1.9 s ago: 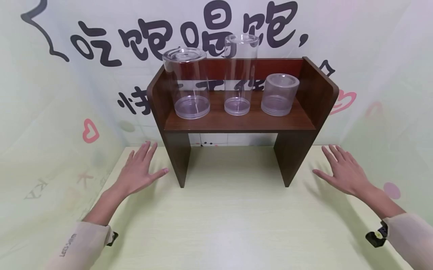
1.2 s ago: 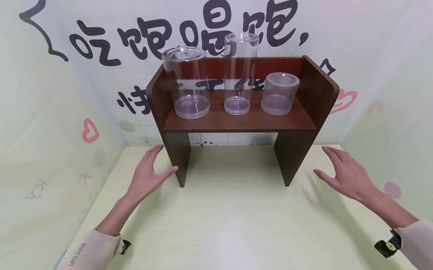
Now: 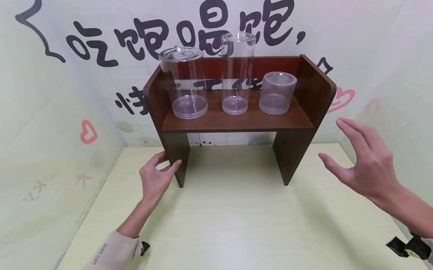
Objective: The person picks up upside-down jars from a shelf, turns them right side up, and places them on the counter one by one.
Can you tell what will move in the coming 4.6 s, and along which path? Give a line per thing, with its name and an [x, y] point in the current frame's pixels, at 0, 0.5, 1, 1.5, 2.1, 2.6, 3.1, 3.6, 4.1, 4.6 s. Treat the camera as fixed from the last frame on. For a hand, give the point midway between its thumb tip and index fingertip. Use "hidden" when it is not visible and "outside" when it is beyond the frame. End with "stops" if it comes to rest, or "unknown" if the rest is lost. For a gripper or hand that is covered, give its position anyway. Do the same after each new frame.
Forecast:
short clear plastic jar: [277, 93] [277, 93] [277, 93] [277, 93] [276, 93] [276, 95] [279, 103] [279, 117] [272, 138] [258, 156]
right hand: [324, 137] [302, 115] [277, 99] [268, 89] [263, 82] [265, 85] [271, 90] [276, 104] [274, 128] [261, 150]

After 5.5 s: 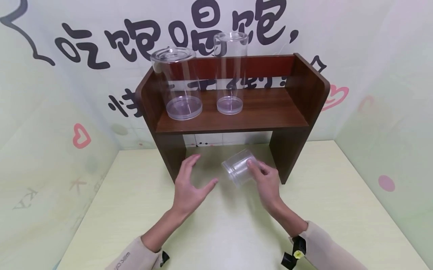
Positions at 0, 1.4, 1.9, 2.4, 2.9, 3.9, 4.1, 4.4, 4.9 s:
short clear plastic jar: [241, 167] [227, 181] [213, 182] [199, 184] [186, 191] [175, 199] [174, 201] [173, 203] [171, 204]
left hand: [203, 167] [219, 180] [207, 180] [194, 182] [182, 186] [174, 195] [172, 196] stops
right hand: [241, 161] [235, 176] [249, 175] [275, 169] [296, 160] [293, 140] stops

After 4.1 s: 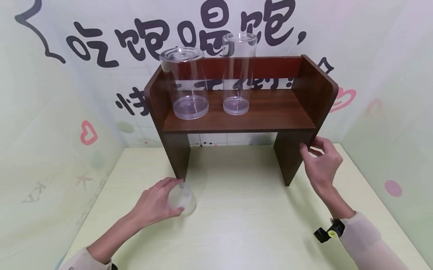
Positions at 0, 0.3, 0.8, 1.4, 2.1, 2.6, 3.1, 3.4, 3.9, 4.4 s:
left hand: [177, 194] [176, 196] [175, 195] [189, 173] [197, 131] [190, 96] [184, 68] [185, 61] [188, 64] [189, 66]

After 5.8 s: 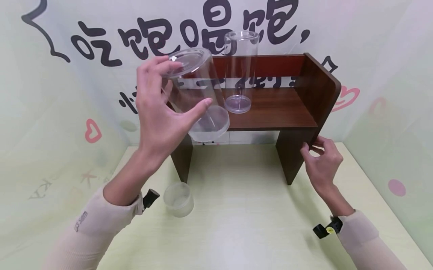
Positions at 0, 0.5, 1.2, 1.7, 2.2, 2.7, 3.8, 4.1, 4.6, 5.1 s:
wide clear plastic jar: [199, 95] [203, 115] [210, 155] [224, 171] [235, 168] [245, 164] [266, 170] [273, 173] [285, 180] [297, 183]
left hand: [189, 83] [191, 108] [193, 146] [200, 161] [209, 159] [219, 159] [175, 153] [166, 145] [169, 137] [166, 137]
right hand: [304, 140] [303, 141] [312, 155] [272, 183] [262, 183] [266, 174] [274, 169] [277, 170] [286, 173] [294, 177]

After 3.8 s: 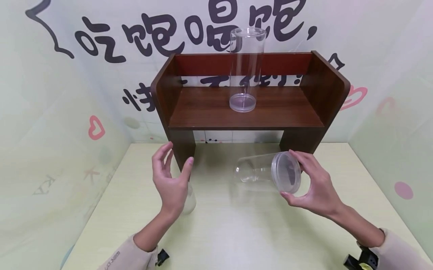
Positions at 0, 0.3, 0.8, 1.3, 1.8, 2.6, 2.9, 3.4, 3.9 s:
wide clear plastic jar: [268, 173] [275, 176] [288, 184] [300, 187] [303, 189] [307, 190] stops
left hand: [175, 151] [166, 143] [170, 135] stops
right hand: [277, 172] [281, 173] [289, 177] [298, 180] [300, 181] [301, 180] [296, 175] [288, 137] [275, 97]

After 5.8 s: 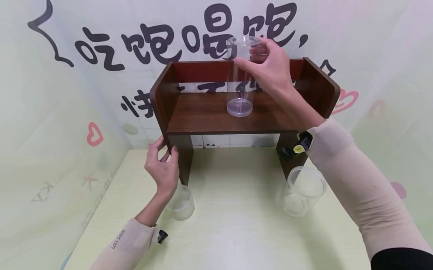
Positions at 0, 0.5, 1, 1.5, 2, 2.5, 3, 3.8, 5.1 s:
tall narrow clear plastic jar: [242, 76] [251, 79] [262, 83] [270, 95] [273, 114] [275, 135] [274, 149] [267, 160] [245, 165]
left hand: [165, 140] [165, 140] [165, 140] [165, 140] [165, 140] [166, 141] [179, 153] [225, 171] [208, 170]
right hand: [239, 50] [250, 52] [266, 56] [277, 69] [286, 91] [291, 118] [294, 136] [291, 153] [306, 147]

